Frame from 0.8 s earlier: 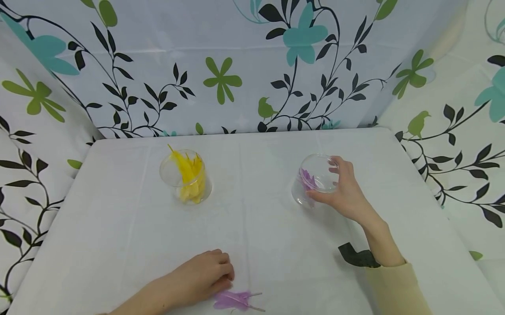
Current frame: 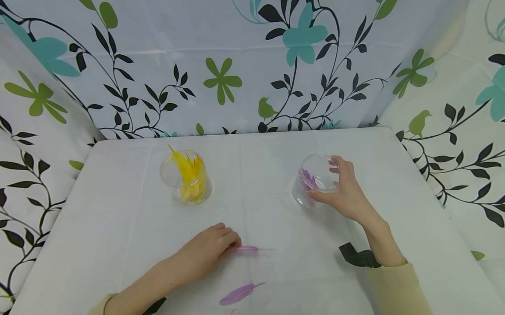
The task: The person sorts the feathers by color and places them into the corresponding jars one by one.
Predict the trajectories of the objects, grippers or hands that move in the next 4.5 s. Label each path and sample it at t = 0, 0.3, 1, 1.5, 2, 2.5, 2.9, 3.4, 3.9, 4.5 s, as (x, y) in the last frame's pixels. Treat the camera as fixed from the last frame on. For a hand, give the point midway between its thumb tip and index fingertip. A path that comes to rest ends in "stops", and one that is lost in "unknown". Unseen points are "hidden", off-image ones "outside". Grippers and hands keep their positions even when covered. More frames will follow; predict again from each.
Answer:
purple feather: (248, 250) (272, 196) (314, 180) (313, 183) hidden hidden hidden hidden hidden hidden
purple feather: (239, 293) (239, 293) (239, 293) (239, 293) (239, 293) (240, 292) (243, 287) (256, 231) (310, 166) (323, 181)
left hand: (234, 249) (257, 200) (307, 173) (311, 177) (262, 216) (231, 289) (230, 289) (246, 237) (296, 176) (315, 178)

